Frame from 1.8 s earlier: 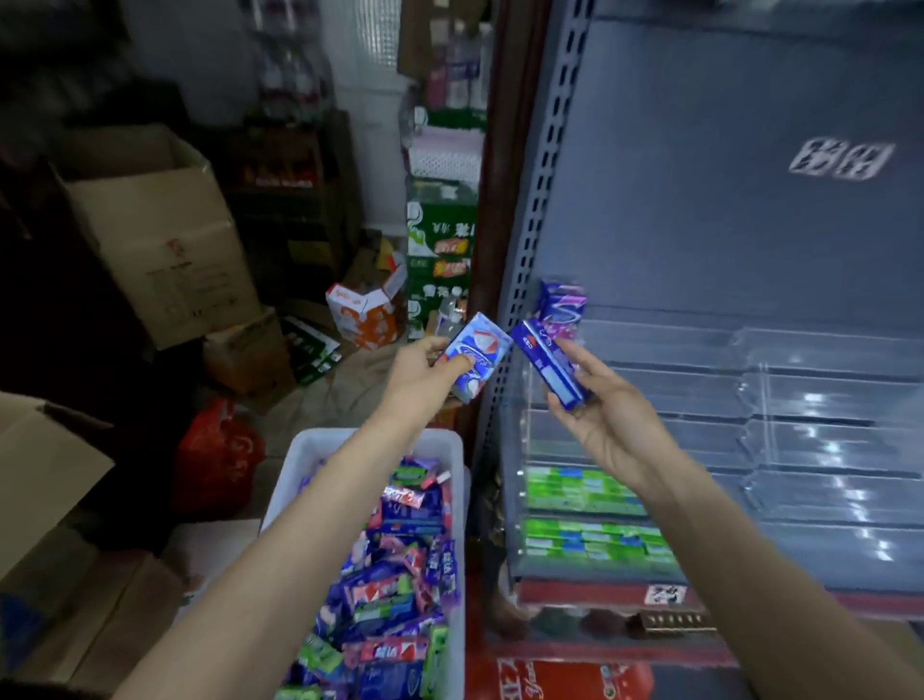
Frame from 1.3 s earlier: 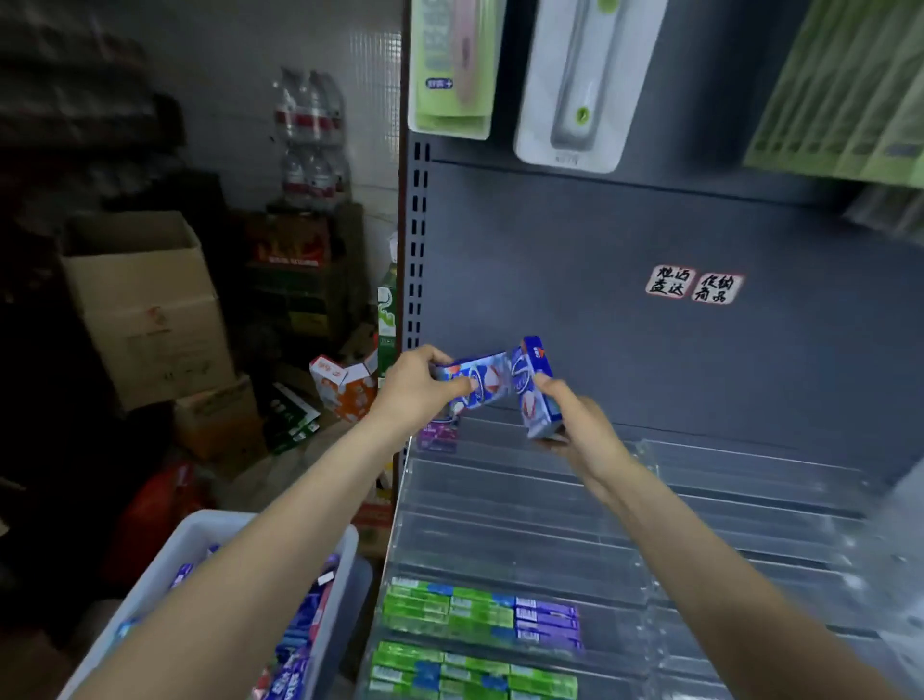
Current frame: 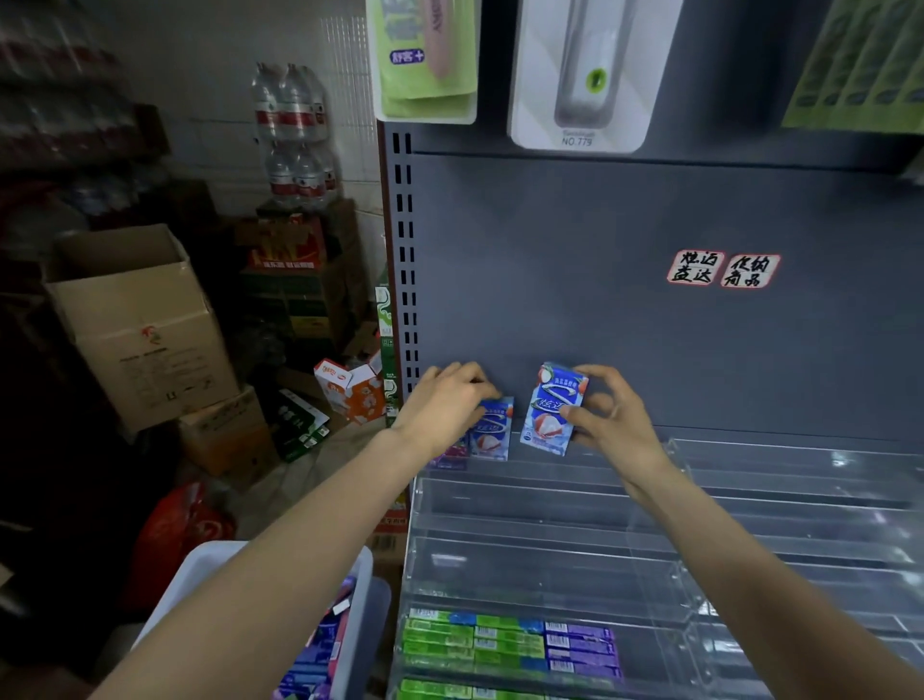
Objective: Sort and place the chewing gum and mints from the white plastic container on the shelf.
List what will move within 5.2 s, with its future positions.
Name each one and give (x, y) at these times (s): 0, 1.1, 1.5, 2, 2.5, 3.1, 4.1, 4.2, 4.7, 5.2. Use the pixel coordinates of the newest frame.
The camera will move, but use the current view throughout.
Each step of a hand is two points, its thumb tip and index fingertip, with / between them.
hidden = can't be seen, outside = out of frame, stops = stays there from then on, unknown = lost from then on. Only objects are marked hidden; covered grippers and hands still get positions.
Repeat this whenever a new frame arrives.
light blue gum box: (553, 410) (491, 437) stops
blue floral peach gum box: hidden hidden hidden hidden hidden (326, 609) (328, 617) (326, 615) (330, 539) (537, 453)
dark blue blueberry gum box: hidden hidden hidden hidden hidden (301, 630) (296, 637) (287, 631) (266, 531) (450, 447)
left hand: (489, 400)/(504, 379) (440, 417)/(449, 385) (327, 528)/(332, 515) (218, 674)/(239, 617) (217, 691)/(236, 627) (285, 623)/(308, 584) (279, 634)/(290, 608) (277, 627)/(286, 604) (252, 493)/(260, 486) (421, 428)/(423, 414)
right hand: (560, 409)/(568, 376) (492, 437)/(499, 395) (388, 545)/(375, 512) (283, 675)/(295, 629) (287, 665)/(293, 631) (334, 604)/(338, 598) (337, 611)/(344, 628) (335, 611)/(340, 628) (345, 538)/(344, 498) (551, 446)/(556, 415)

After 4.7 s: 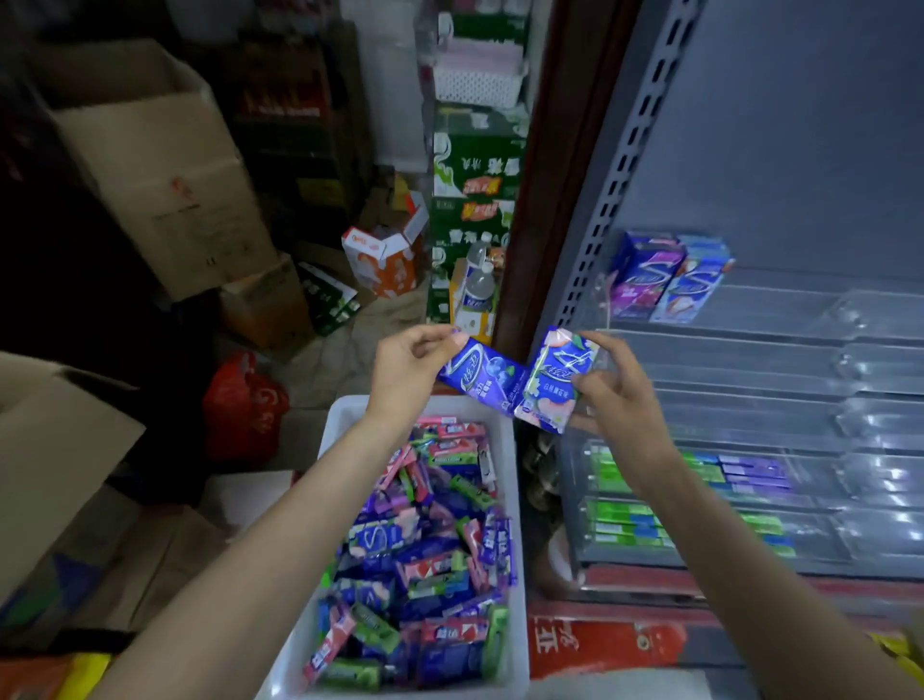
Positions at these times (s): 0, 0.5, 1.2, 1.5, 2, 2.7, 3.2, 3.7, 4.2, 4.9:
blue floral peach gum box: (556, 380) (812, 289) (737, 274) (735, 274) hidden hidden hidden hidden hidden hidden
dark blue blueberry gum box: (482, 374) (705, 282) (735, 255) (734, 260) (741, 276) (733, 289) (728, 297) stops
left hand: (458, 337)/(458, 332) (671, 264)/(687, 246) (754, 209)/(733, 183) (757, 220)/(743, 190) (775, 245)/(780, 225) (730, 257)/(736, 215) (470, 388)/(474, 368) (379, 518)/(378, 465) (396, 510)/(392, 451) (380, 524)/(372, 477)
right hand: (572, 379)/(571, 339) (830, 281)/(849, 246) (761, 269)/(754, 237) (755, 271)/(758, 242) (778, 283)/(768, 246) (763, 286)/(787, 237) (537, 393)/(518, 378) (415, 500)/(423, 456) (440, 509)/(445, 488) (451, 469)/(455, 476)

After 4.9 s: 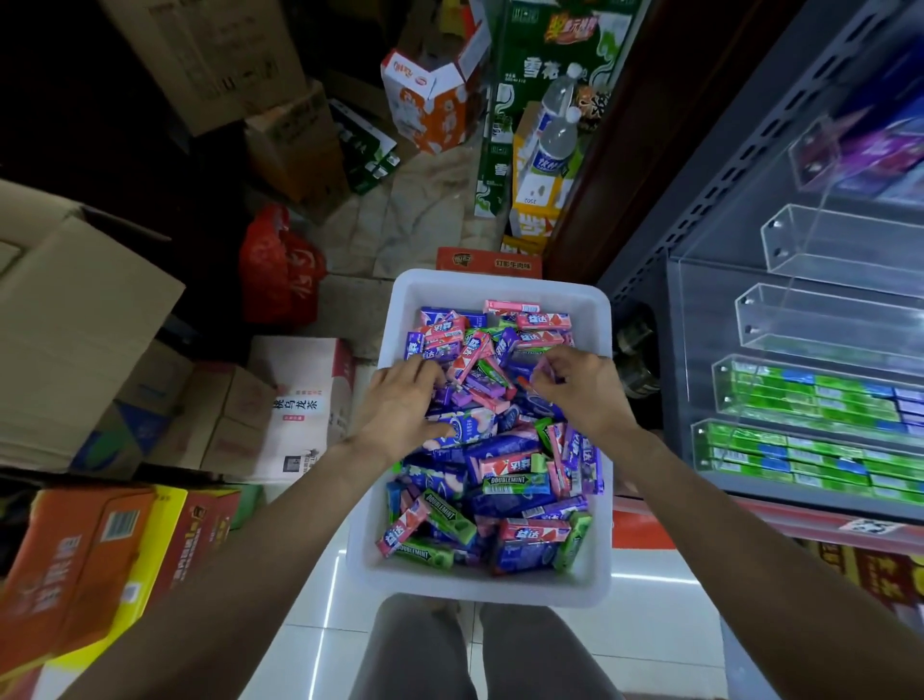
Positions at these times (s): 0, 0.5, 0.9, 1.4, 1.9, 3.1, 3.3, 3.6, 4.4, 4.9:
blue floral peach gum box: (461, 427) (455, 428) (460, 398) (803, 207) outside outside outside outside outside outside
blue and pink gum box: (531, 378) (528, 379) (534, 381) (836, 307) outside outside outside hidden hidden hidden
left hand: (455, 421)/(445, 369) (444, 429)/(437, 391) (474, 394)/(463, 384) (827, 177)/(799, 160) outside outside outside outside (711, 215)/(711, 185) (461, 335)/(460, 302)
right hand: (541, 370)/(545, 379) (552, 370)/(546, 361) (580, 381)/(569, 328) (852, 283)/outside outside outside outside outside (792, 226)/(773, 200) (523, 347)/(527, 302)

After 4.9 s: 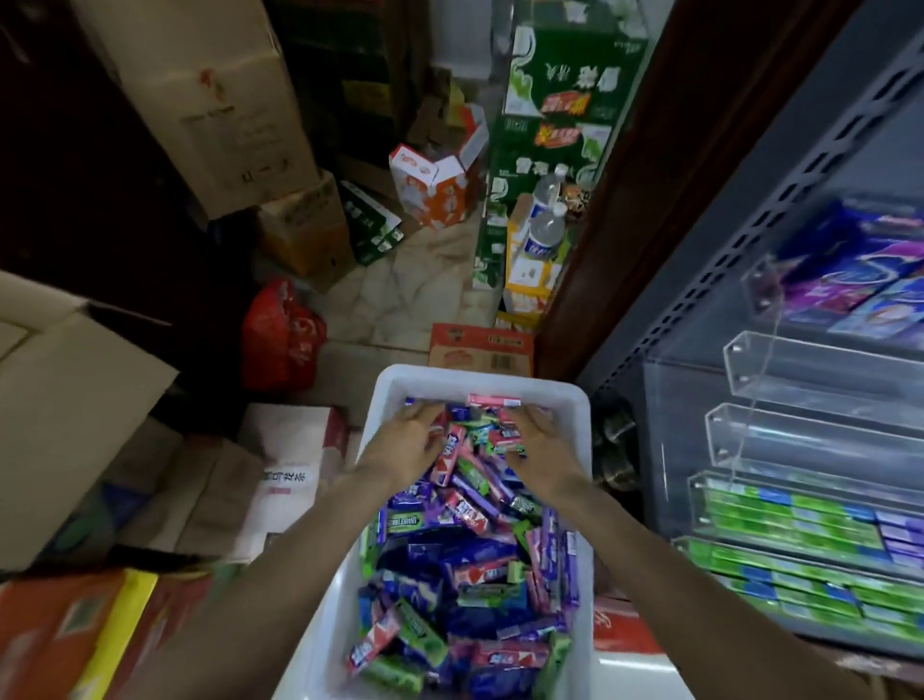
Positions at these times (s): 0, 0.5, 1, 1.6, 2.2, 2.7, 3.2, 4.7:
blue and pink gum box: hidden hidden (469, 419) (453, 401) (467, 396) (710, 337) outside (853, 333)
dark blue gum box: hidden hidden hidden hidden (529, 410) (895, 412) outside outside
left hand: (441, 433)/(442, 397) (452, 425)/(452, 394) (461, 415)/(467, 397) (444, 394)/(444, 384) (460, 378)/(460, 369) (705, 303)/(692, 301) outside (883, 290)/(847, 269)
right hand: (503, 445)/(508, 398) (522, 456)/(511, 413) (530, 441)/(525, 425) (543, 433)/(532, 396) (552, 403)/(549, 391) (868, 419)/(862, 338) outside outside

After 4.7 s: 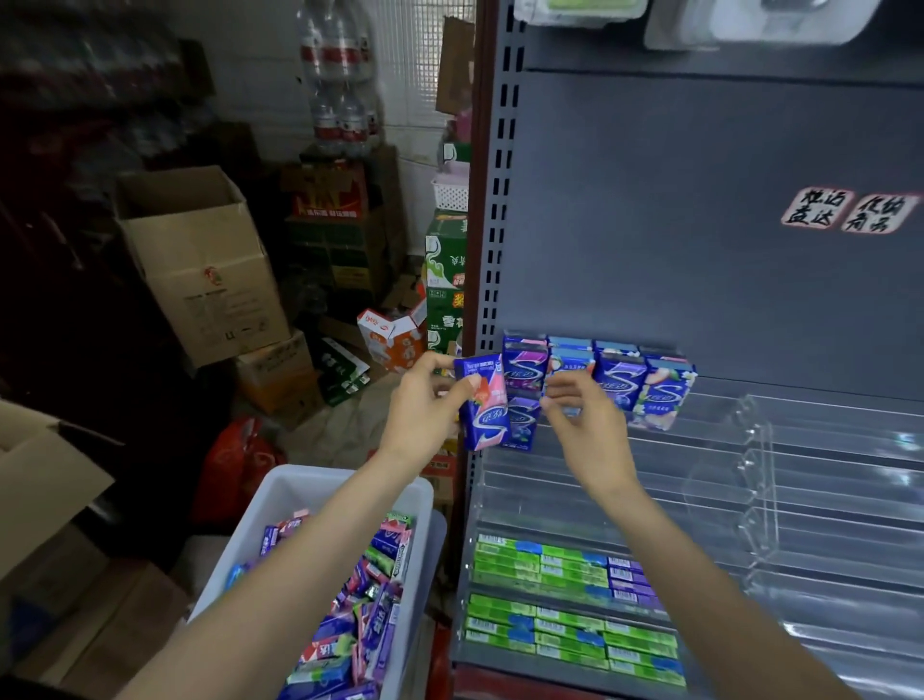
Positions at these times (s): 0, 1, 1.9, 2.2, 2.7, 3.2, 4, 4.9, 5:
blue and pink gum box: (484, 401) (549, 385) (519, 428) stops
left hand: (473, 373)/(462, 364) (535, 405)/(525, 355) (492, 421)/(493, 386) (484, 428)/(484, 406) (307, 501)/(313, 487) (309, 558)/(320, 500) (308, 555)/(319, 500) (284, 597)/(293, 579) (294, 624)/(312, 599)
right hand: (542, 393)/(547, 374) (583, 385)/(578, 369) (531, 425)/(533, 387) (525, 428)/(531, 389) (365, 513)/(364, 502) (372, 549)/(379, 520) (362, 537)/(373, 535) (341, 593)/(361, 585) (341, 605)/(362, 597)

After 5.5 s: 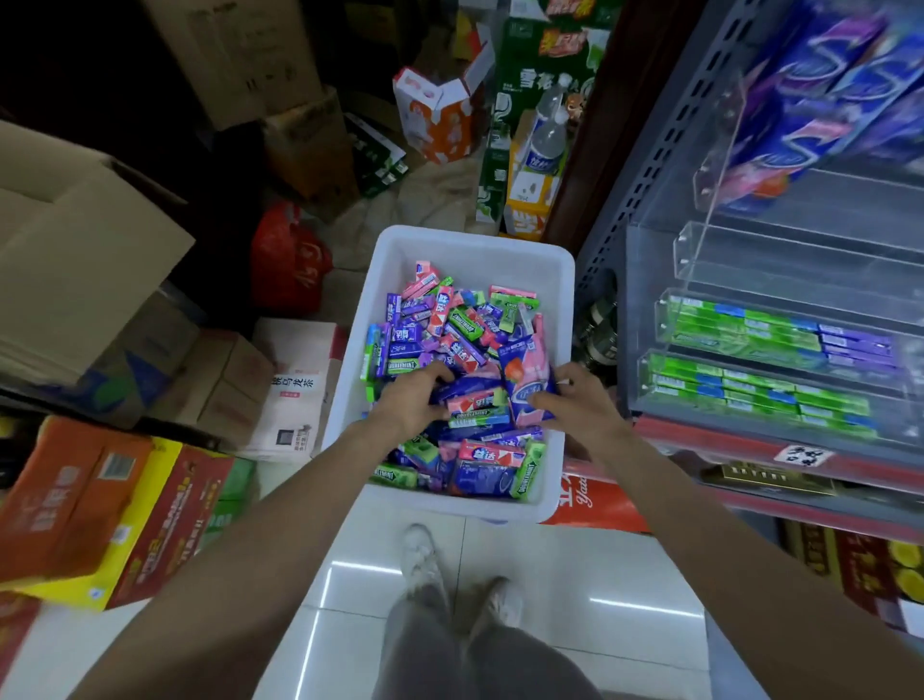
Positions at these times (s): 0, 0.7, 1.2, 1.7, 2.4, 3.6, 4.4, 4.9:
blue and pink gum box: (525, 378) (621, 270) outside (840, 158) outside (855, 167) (835, 177) (835, 177)
dark blue gum box: (462, 391) (540, 253) (801, 132) (887, 92) outside hidden hidden hidden
left hand: (446, 415)/(449, 382) (523, 215)/(507, 195) (802, 75)/(808, 40) (910, 22)/outside outside (825, 139)/(856, 74) (628, 257)/(612, 247) (454, 425)/(461, 402)
right hand: (526, 397)/(540, 385) (625, 293)/(636, 239) outside (883, 134)/(879, 97) outside (883, 168)/(898, 124) (691, 251)/(674, 239) (506, 435)/(499, 401)

